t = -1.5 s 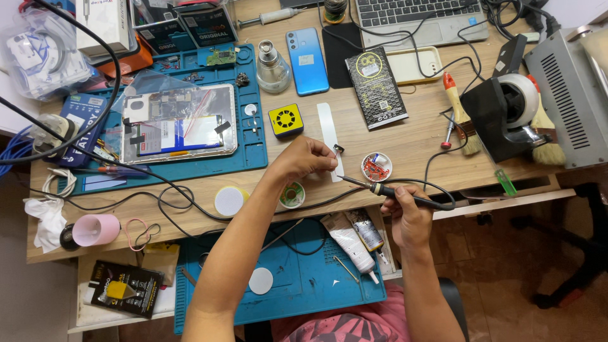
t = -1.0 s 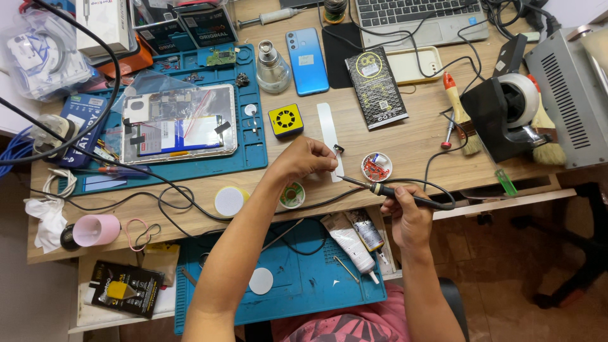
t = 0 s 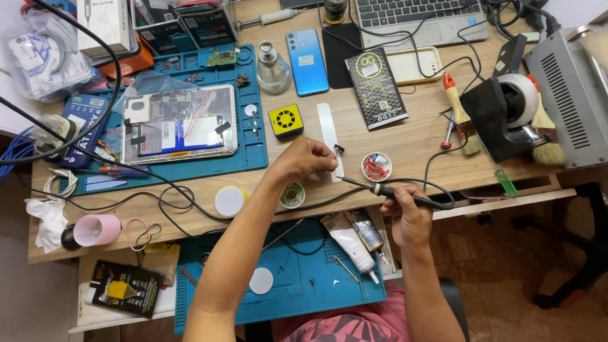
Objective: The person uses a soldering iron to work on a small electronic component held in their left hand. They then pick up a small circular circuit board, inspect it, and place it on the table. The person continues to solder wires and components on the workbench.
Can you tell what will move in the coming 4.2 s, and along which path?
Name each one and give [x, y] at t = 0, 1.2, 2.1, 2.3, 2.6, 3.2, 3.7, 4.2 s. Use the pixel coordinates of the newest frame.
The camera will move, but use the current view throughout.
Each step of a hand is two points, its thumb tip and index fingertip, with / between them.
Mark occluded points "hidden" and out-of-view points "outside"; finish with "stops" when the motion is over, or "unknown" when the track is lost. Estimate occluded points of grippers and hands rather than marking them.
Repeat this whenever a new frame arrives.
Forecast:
black soldering iron: [385, 191] [386, 191] [388, 192] [390, 192] [402, 195] [421, 202] [450, 230] [300, 280]
left hand: [337, 167]/[336, 163] [336, 168]/[336, 164] [337, 168]/[336, 164] [338, 167]/[335, 164] [336, 164]/[335, 161] [327, 157]/[323, 151] [359, 263]/[354, 228] [300, 306]/[320, 278]
right hand: [400, 187]/[394, 190] [399, 186]/[393, 189] [403, 188]/[398, 189] [405, 189]/[399, 190] [420, 192]/[412, 192] [442, 202]/[431, 200] [489, 235]/[460, 231] [310, 305]/[313, 290]

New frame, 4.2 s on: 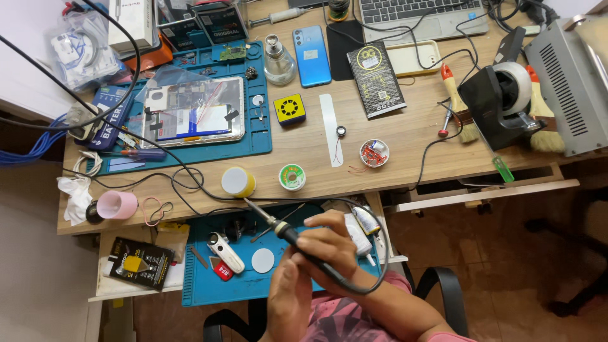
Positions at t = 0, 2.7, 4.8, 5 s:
right hand: [297, 258]/[300, 244] [401, 202]/[395, 196] [373, 174]/[377, 128] [373, 171]/[383, 124]

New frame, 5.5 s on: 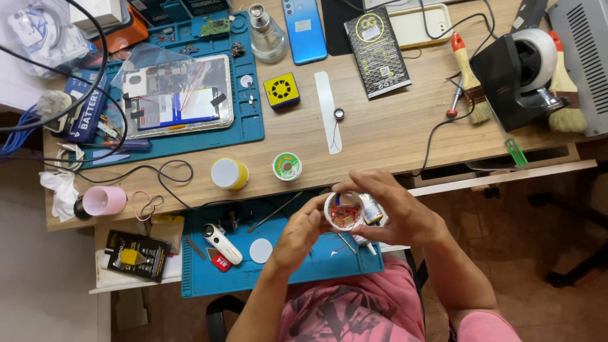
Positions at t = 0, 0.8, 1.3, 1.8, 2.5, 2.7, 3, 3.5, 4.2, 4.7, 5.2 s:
round white housing with red circuit board: [344, 211] [382, 145] [367, 150] [370, 149] [370, 149] [372, 152] [360, 174] [345, 182] [353, 180] [359, 184] [360, 183]
white handheld magnifier: [223, 245] [216, 260] [320, 217] [372, 188] [384, 153] [393, 155] [389, 181] [420, 171] [378, 219] [393, 210] [389, 208]
left hand: [319, 213]/[339, 194] [226, 262]/[194, 257] [325, 227]/[322, 209] [382, 195]/[370, 185] [364, 186]/[351, 151] [357, 174]/[343, 149] [343, 177]/[360, 154] [323, 192]/[343, 155] [333, 198]/[348, 150] [336, 199]/[356, 151] [334, 197]/[356, 150]
right hand: [349, 230]/[351, 176] [377, 166]/[403, 111] [371, 170]/[375, 119] [376, 207]/[373, 173] [370, 169]/[384, 146] [371, 170]/[392, 149] [368, 191]/[386, 170] [424, 180]/[420, 144] [376, 231]/[371, 197] [392, 219]/[395, 186] [393, 213]/[392, 184]

